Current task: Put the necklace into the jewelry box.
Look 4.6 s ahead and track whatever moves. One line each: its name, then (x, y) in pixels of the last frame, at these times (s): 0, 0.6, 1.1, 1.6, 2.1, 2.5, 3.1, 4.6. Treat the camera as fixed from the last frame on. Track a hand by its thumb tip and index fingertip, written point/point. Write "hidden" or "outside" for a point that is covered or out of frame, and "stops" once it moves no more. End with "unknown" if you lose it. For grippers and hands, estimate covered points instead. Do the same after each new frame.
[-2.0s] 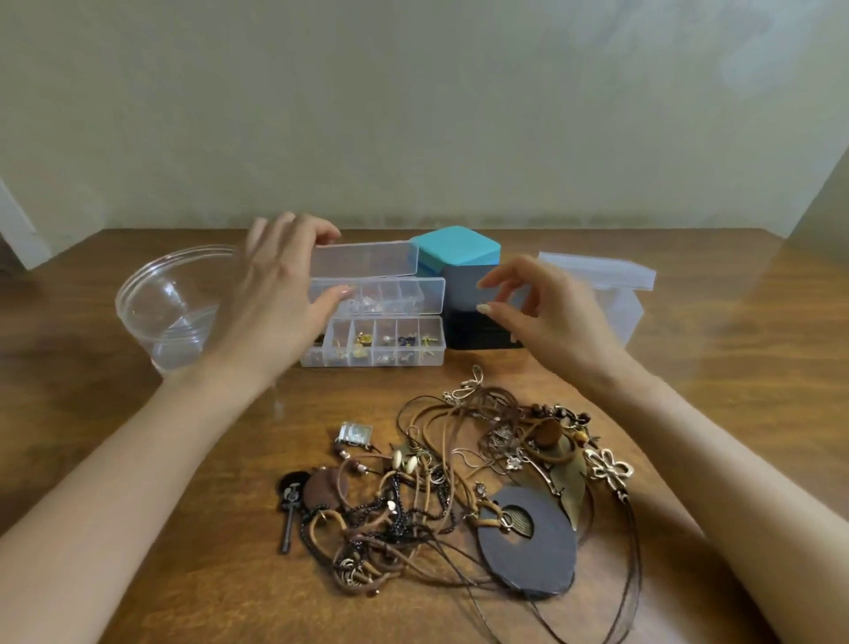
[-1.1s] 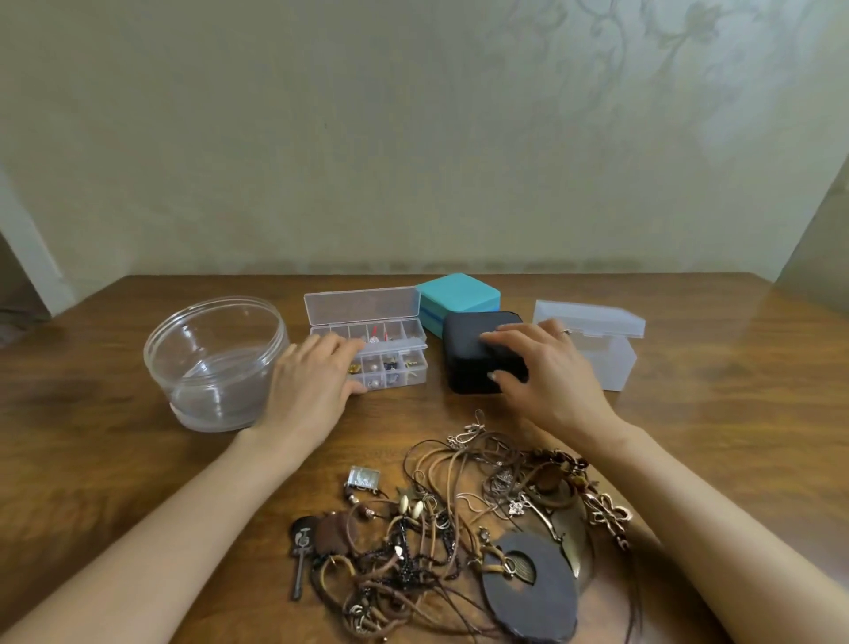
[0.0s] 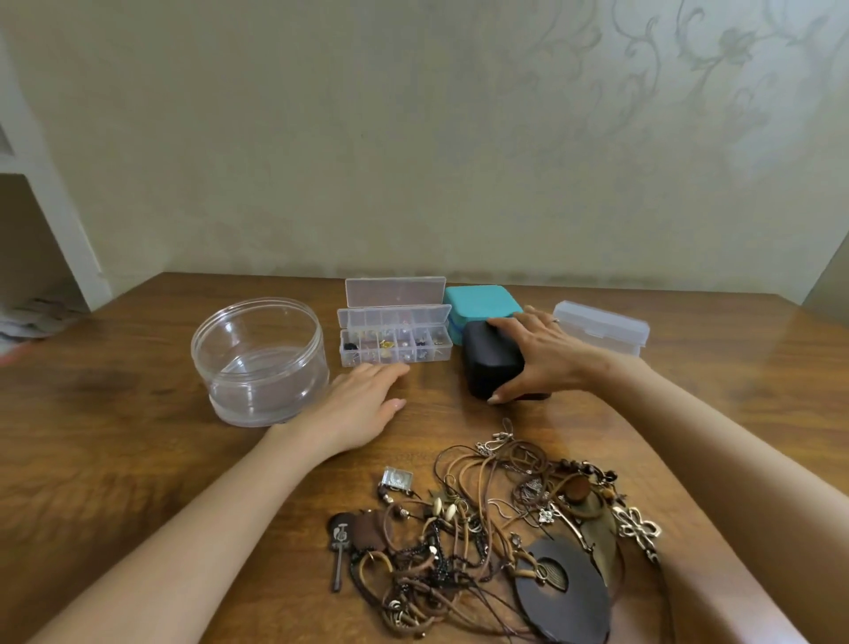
black jewelry box: (501, 359) (423, 395) (393, 374) (410, 374) (409, 383) stops
turquoise jewelry box: (480, 307) (469, 313) (484, 337) (500, 380) (495, 386) stops
tangled bunch of pendant necklaces: (494, 534) (494, 534) (494, 534) (494, 534) (490, 555) (482, 554) (484, 547) (484, 535)
left hand: (411, 397)/(414, 354) (424, 444)/(412, 339) (402, 416)/(383, 324) (429, 403)/(403, 326) (415, 477)/(417, 459) (406, 489)/(399, 468) (361, 572)/(362, 496) (342, 546)/(353, 529)
right hand: (487, 397)/(489, 317) (463, 313)/(464, 282) (475, 375)/(472, 320) (503, 403)/(490, 354) (472, 501)/(465, 490) (471, 460)/(461, 457) (477, 451)/(463, 447) (469, 455)/(456, 450)

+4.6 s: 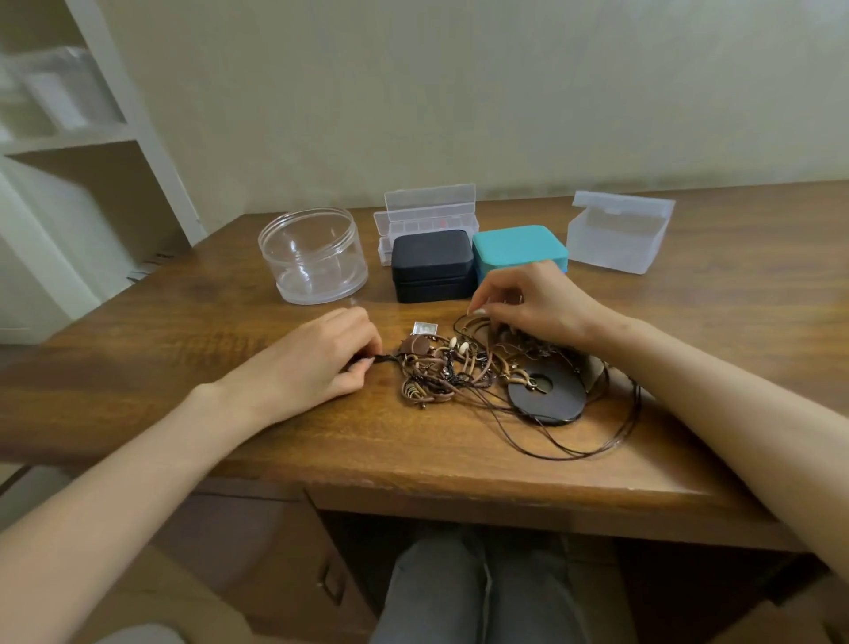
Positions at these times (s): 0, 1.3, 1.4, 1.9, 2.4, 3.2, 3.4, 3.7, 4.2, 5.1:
dark cord necklace with key pendant: (373, 360) (398, 227) (392, 221) (417, 220) (455, 246) (386, 208) (401, 219) (407, 223) (433, 239) (434, 232)
tangled bunch of pendant necklaces: (491, 369) (509, 334) (513, 332) (531, 342) (534, 347) (536, 347) (529, 344) stops
left hand: (376, 369)/(384, 358) (399, 216)/(390, 205) (395, 206)/(397, 204) (435, 203)/(445, 220) (499, 258)/(503, 228) (391, 171)/(395, 204) (414, 185)/(408, 216) (417, 189)/(412, 218) (460, 212)/(449, 240) (477, 219)/(470, 251)
right hand: (480, 311)/(469, 309) (492, 208)/(459, 208) (508, 191)/(480, 202) (505, 193)/(473, 199) (475, 222)/(472, 257) (480, 232)/(475, 255) (486, 211)/(479, 234) (515, 188)/(494, 204) (522, 178)/(498, 190) (466, 260)/(457, 231)

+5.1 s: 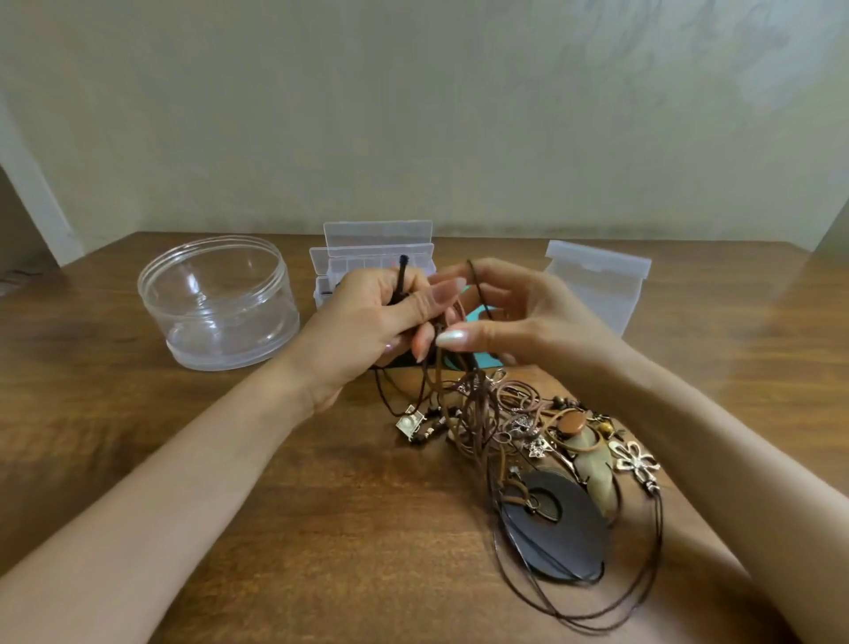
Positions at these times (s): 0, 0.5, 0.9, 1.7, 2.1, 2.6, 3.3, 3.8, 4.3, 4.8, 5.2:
dark cord necklace with key pendant: (401, 295) (400, 304) (389, 282) (396, 293) (350, 252) (277, 225) (357, 258) (270, 209) (249, 226) (313, 346) (299, 365)
left hand: (461, 282)/(448, 322) (464, 327)/(445, 324) (440, 290)/(431, 298) (441, 285)/(439, 300) (377, 220)/(404, 231) (298, 183)/(328, 193) (434, 284)/(434, 274) (285, 140)/(305, 216) (271, 174)/(261, 231) (411, 339)/(374, 334) (322, 317)/(321, 332)
right hand: (445, 337)/(429, 291) (473, 303)/(474, 267) (477, 320)/(462, 309) (501, 289)/(459, 260) (528, 237)/(504, 193) (605, 221)/(561, 167) (562, 42)/(506, 84) (358, 218)/(355, 197) (446, 277)/(452, 285) (431, 346)/(434, 351) (423, 387)/(413, 387)

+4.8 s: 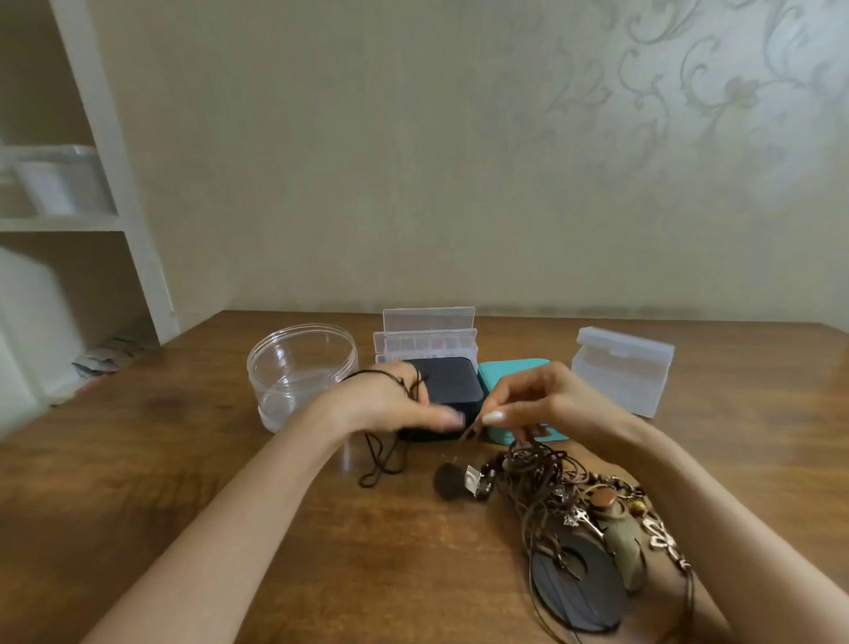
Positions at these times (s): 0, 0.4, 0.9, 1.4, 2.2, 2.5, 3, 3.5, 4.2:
dark cord necklace with key pendant: (382, 418) (374, 435) (395, 419) (461, 351) (475, 374) (434, 313) (422, 324) (466, 391) (446, 336)
left hand: (463, 416)/(430, 409) (393, 396)/(393, 408) (430, 386)/(426, 405) (480, 312)/(469, 323) (480, 341)/(481, 361) (440, 276)/(444, 293) (423, 295)/(453, 300) (491, 356)/(501, 382) (460, 300)/(467, 310)
right hand: (482, 423)/(484, 428) (474, 458)/(466, 458) (415, 435)/(408, 373) (448, 383)/(426, 361) (514, 306)/(484, 331) (520, 305)/(502, 345) (458, 365)/(444, 397) (495, 332)/(509, 385) (479, 371)/(467, 378)

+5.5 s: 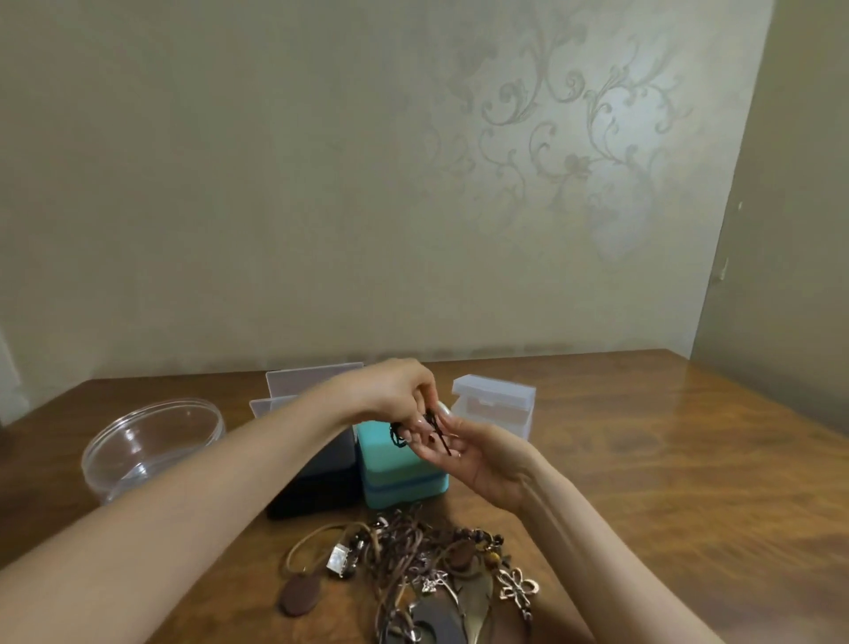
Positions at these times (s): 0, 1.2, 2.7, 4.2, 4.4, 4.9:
frosted plastic box with hinged lid: (494, 406) (504, 416) (422, 459) stops
dark cord necklace with key pendant: (418, 429) (468, 407) hidden hidden hidden hidden
tangled bunch of pendant necklaces: (422, 574) (422, 574) (422, 574) (417, 589) (415, 589) (385, 583)
left hand: (429, 429)/(437, 412) (473, 378)/(468, 366) (324, 433)/(329, 423) (351, 549)/(357, 544) (329, 579)/(366, 562) (364, 510)/(352, 545)
right hand: (430, 424)/(413, 418) (522, 421)/(514, 379) (494, 429)/(490, 398) (412, 548)/(367, 546) (377, 536)/(377, 533) (399, 472)/(377, 458)

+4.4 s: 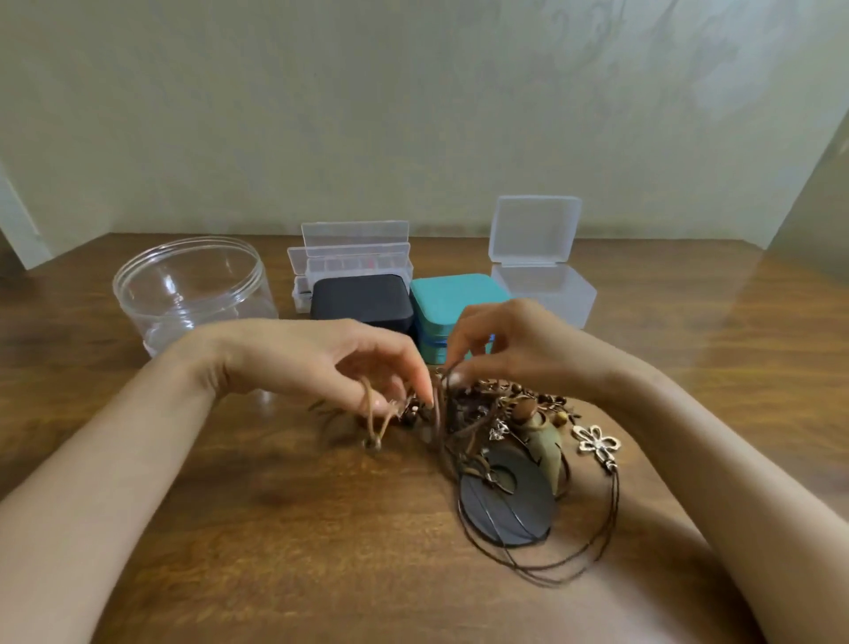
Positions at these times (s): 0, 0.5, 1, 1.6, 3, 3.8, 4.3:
tangled bunch of pendant necklaces: (484, 436) (458, 425) (445, 422) (414, 413) (384, 455) stops
thin silver chain necklace: hidden hidden hidden hidden (539, 217) (451, 367) (483, 317)
left hand: (402, 413)/(440, 401) (443, 344)/(426, 382) (476, 354)/(448, 339) (419, 328)/(429, 324) (450, 376)/(453, 375) (434, 298)/(449, 311) (457, 346)/(454, 356)
right hand: (444, 382)/(446, 378) (471, 318)/(448, 298) (457, 350)/(470, 337) (463, 346)/(453, 342) (555, 207)/(561, 214) (481, 351)/(469, 326) (517, 243)/(506, 265)

